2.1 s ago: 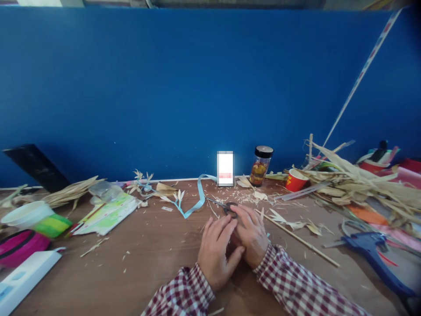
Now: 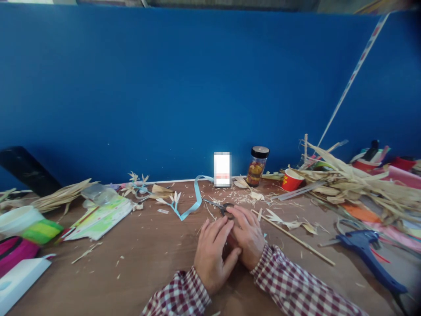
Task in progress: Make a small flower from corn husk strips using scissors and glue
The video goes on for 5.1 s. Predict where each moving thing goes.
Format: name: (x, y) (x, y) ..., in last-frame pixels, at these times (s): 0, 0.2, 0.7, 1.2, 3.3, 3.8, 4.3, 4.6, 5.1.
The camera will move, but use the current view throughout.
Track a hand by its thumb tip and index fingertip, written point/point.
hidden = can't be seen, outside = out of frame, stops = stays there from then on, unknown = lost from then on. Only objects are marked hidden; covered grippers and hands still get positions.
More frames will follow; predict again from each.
left hand: (236, 249)/(233, 223) (235, 248)/(233, 223) (233, 247)/(232, 222) (232, 245)/(232, 221) (240, 259)/(242, 261) stops

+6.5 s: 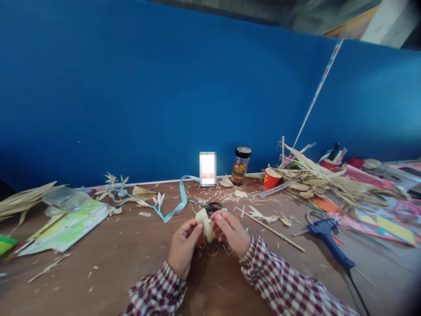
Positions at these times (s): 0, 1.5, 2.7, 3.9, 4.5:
pale green corn husk strip: (206, 225) (200, 226) (212, 227) (212, 228) (219, 236)
left hand: (204, 225)/(205, 222) (185, 217)/(184, 215) (210, 229)/(211, 233) (212, 232)/(213, 236) (200, 226)/(201, 228)
right hand: (216, 218)/(211, 220) (223, 246)/(221, 244) (214, 221)/(217, 228) stops

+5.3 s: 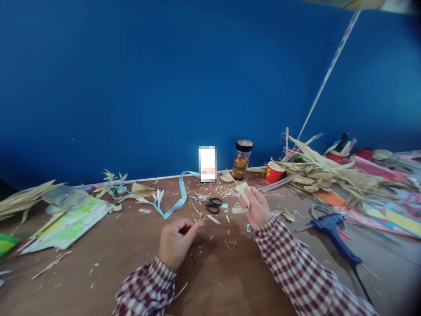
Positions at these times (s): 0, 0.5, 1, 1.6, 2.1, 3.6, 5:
pale green corn husk strip: (245, 198) (233, 210) (227, 218) (210, 236) (209, 240) (197, 233) (211, 233)
left hand: (198, 223)/(197, 223) (191, 220)/(194, 213) (188, 218)/(193, 208) (203, 222)/(202, 218) (192, 216)/(191, 213) (170, 206)/(167, 206) (204, 221)/(208, 227)
right hand: (246, 187)/(246, 193) (232, 198)/(230, 200) (226, 204)/(224, 208) (209, 235)/(204, 217) (208, 246)/(212, 246) (219, 258)/(222, 255) (211, 223)/(212, 224)

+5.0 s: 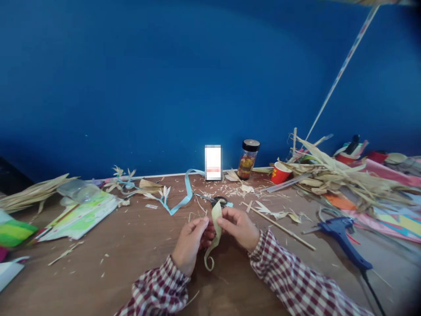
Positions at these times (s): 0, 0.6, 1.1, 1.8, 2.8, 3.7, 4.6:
pale green corn husk strip: (217, 230) (216, 230) (216, 224) (229, 217) (212, 223) (222, 230) (226, 224)
left hand: (210, 218)/(214, 224) (217, 224)/(216, 228) (216, 226)/(216, 230) (200, 215)/(199, 217) (212, 220)/(212, 220) (226, 236)/(225, 243) (224, 233)/(228, 238)
right hand: (218, 220)/(218, 221) (216, 223)/(219, 224) (217, 223)/(220, 226) (235, 208)/(236, 212) (219, 214)/(213, 221) (227, 212)/(228, 217) (234, 204)/(232, 205)

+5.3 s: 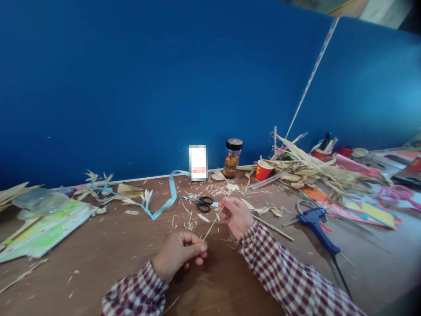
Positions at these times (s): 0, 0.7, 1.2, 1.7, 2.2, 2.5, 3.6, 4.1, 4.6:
pale green corn husk strip: (210, 228) (220, 216) (222, 214) (221, 255) (212, 271) (203, 269) (216, 276) (215, 250) (219, 254)
left hand: (207, 243)/(206, 249) (203, 242)/(203, 248) (201, 238)/(200, 245) (195, 223)/(201, 227) (210, 239)/(219, 244) (213, 247)/(215, 253) (220, 253)/(223, 256) (221, 258)/(215, 264) (222, 262)/(225, 265)

